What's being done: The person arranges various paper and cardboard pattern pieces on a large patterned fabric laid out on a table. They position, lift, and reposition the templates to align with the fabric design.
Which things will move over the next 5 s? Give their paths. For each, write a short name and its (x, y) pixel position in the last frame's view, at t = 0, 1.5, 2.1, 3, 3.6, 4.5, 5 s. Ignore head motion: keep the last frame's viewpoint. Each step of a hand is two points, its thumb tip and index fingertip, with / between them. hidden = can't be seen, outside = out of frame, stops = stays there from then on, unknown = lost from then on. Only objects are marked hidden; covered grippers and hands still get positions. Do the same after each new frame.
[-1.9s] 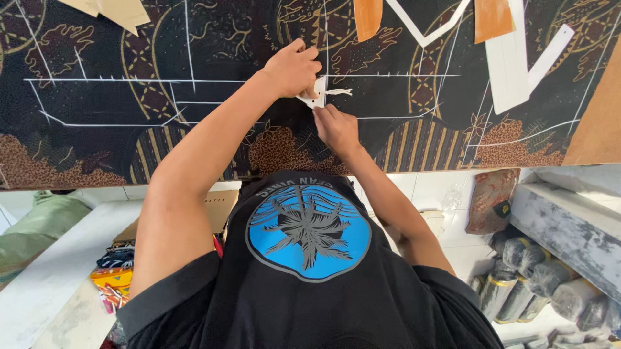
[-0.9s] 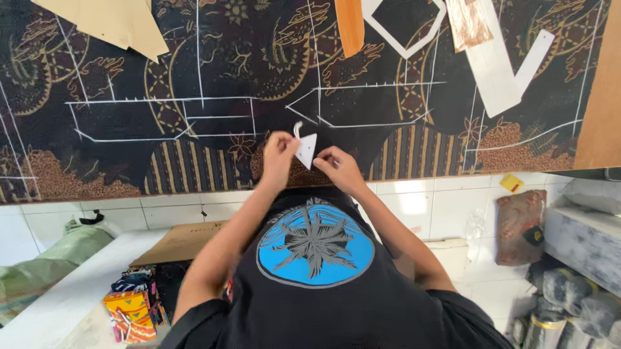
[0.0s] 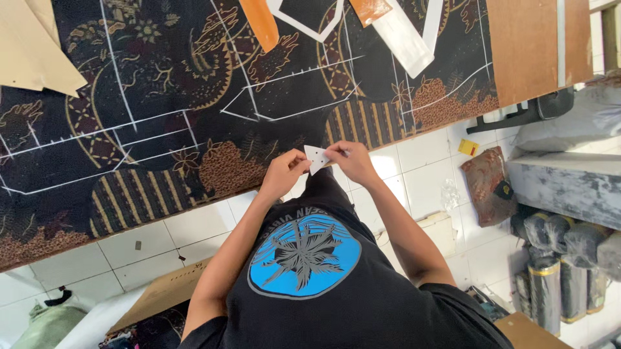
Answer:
small white triangular template: (316, 158) (371, 61) (375, 56) (372, 58) (373, 56) (374, 58) (361, 60)
white tailor's chalk: hidden hidden (407, 45) (375, 43) hidden hidden hidden
left hand: (308, 163)/(307, 163) (366, 69)/(365, 58) (365, 69)/(364, 58) (365, 71)/(367, 60) (365, 71)/(366, 59) (366, 72)/(367, 60) (353, 67)/(346, 62)
right hand: (327, 153)/(327, 153) (373, 63)/(380, 65) (400, 53)/(405, 37) (379, 44)/(378, 39) (383, 55)/(384, 54) (391, 71)/(388, 69) (446, 45)/(440, 54)

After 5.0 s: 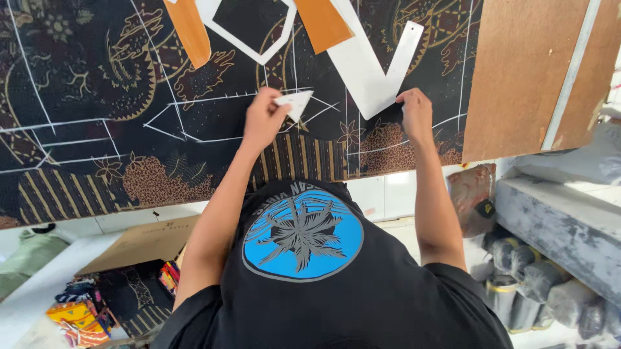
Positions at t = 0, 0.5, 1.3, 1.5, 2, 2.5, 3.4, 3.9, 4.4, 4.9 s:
small white triangular template: (296, 103) (303, 135) (373, 66) (397, 57) (411, 66) (397, 69) (397, 69) (397, 69) hidden hidden
long white strip template with brown band: (357, 56) (313, 61) (295, 1) stops
short white strip template: (404, 55) (404, 55) (383, 57) (399, 46) (411, 59) (393, 69) (393, 69) (393, 69) hidden hidden
left hand: (289, 106)/(281, 99) (304, 131)/(301, 127) (279, 148)/(281, 146) (270, 156)/(273, 153) (262, 201)/(270, 195) (283, 268)/(283, 266) (184, 294)/(180, 283) (161, 264)/(165, 255) (113, 280)/(119, 273) (53, 299)/(71, 293)
right hand: (408, 93)/(401, 100) (338, 131)/(339, 135) (373, 75)/(393, 68) (393, 68)/(412, 57) (409, 78)/(415, 81) (262, 189)/(265, 185) (244, 233)/(249, 226) (235, 227)/(251, 229) (168, 210)/(173, 207) (125, 231)/(135, 228)

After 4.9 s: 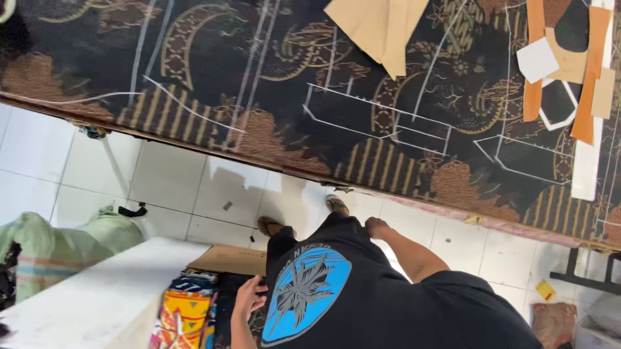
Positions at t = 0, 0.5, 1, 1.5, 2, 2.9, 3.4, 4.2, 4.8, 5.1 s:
left hand: (259, 272)/(265, 275) (183, 219)/(190, 216) (117, 236)/(129, 237) (1, 211)/(28, 210) outside outside outside outside outside outside
right hand: (360, 227)/(366, 229) (276, 211)/(278, 209) (98, 87)/(72, 84) outside outside outside outside outside outside outside

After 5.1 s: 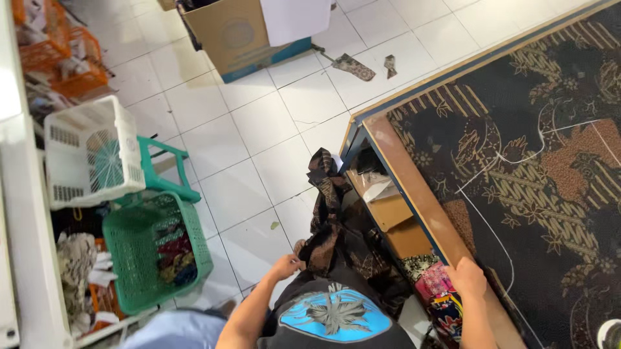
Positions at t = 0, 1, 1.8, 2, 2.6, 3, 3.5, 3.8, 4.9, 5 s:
left hand: (306, 260)/(304, 261) (286, 90)/(285, 97) outside outside/(436, 4) outside outside outside outside outside outside
right hand: (443, 264)/(457, 267) (421, 194)/(421, 201) (401, 45)/(403, 48) (451, 56)/(463, 57) outside outside outside outside outside outside

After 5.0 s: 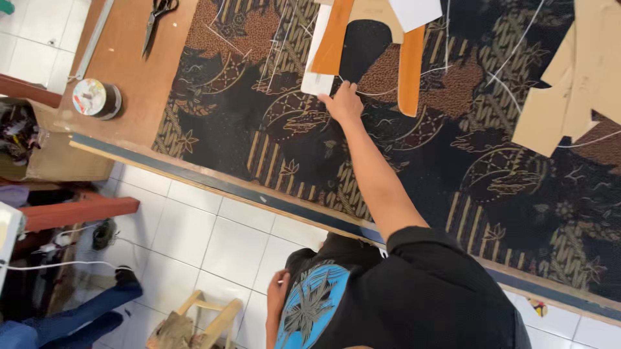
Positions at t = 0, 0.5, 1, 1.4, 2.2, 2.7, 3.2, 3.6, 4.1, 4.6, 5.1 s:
long white strip template with brown band: (319, 34) (323, 29) (229, 123) (308, 207) (542, 346) outside outside outside outside outside outside
left hand: (288, 273)/(288, 271) (258, 226)/(262, 222) (203, 129)/(242, 128) (265, 146)/(281, 134) (558, 228)/(564, 223) outside outside outside outside outside outside
right hand: (320, 104)/(343, 93) (330, 84)/(328, 80) (294, 233)/(290, 220) (392, 298)/(391, 292) outside outside outside outside outside outside outside

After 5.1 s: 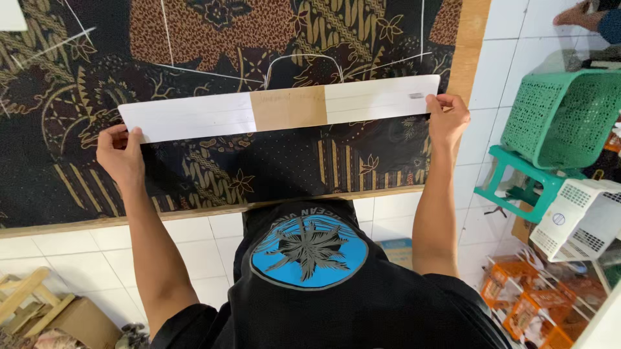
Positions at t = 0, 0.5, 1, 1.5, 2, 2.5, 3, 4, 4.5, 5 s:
left hand: (136, 128)/(125, 128) (137, 128)/(128, 127) (141, 125)/(129, 127) (143, 129)/(129, 127) (144, 126)/(127, 122) (144, 125)/(125, 121) (143, 135)/(130, 126) (145, 132)/(130, 125) (152, 130)/(136, 123) (150, 124)/(134, 120)
right hand: (430, 98)/(438, 99) (431, 94)/(438, 98) (433, 96)/(441, 99) (435, 99)/(443, 101) (435, 99)/(441, 100) (434, 98)/(441, 99) (437, 105)/(442, 108) (439, 96)/(448, 95) (441, 97)/(449, 95) (441, 105)/(446, 99)

